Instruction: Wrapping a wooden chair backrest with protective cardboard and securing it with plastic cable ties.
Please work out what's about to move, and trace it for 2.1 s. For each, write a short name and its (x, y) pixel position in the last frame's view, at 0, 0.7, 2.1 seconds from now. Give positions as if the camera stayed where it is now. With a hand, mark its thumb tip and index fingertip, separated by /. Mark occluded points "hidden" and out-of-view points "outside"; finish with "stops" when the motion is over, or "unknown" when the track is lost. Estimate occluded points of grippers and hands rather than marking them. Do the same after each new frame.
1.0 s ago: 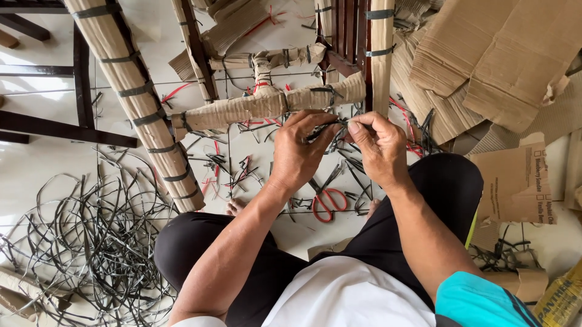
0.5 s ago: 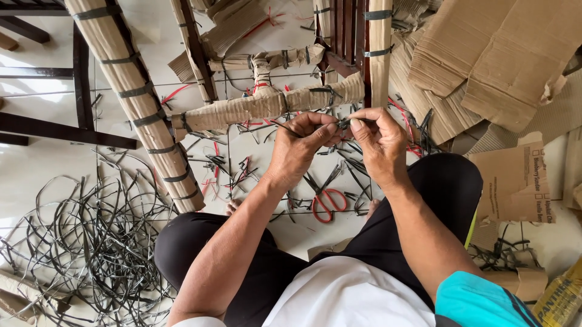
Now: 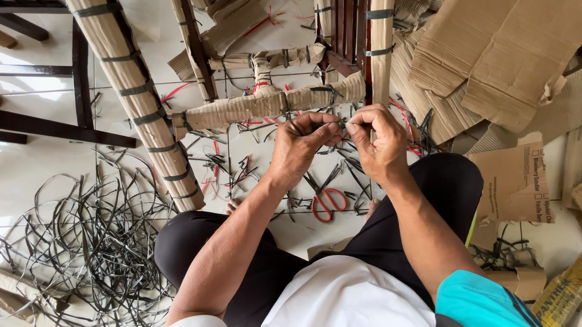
right hand: (350, 120)/(351, 122) (337, 121)/(335, 119) (343, 131)/(342, 126)

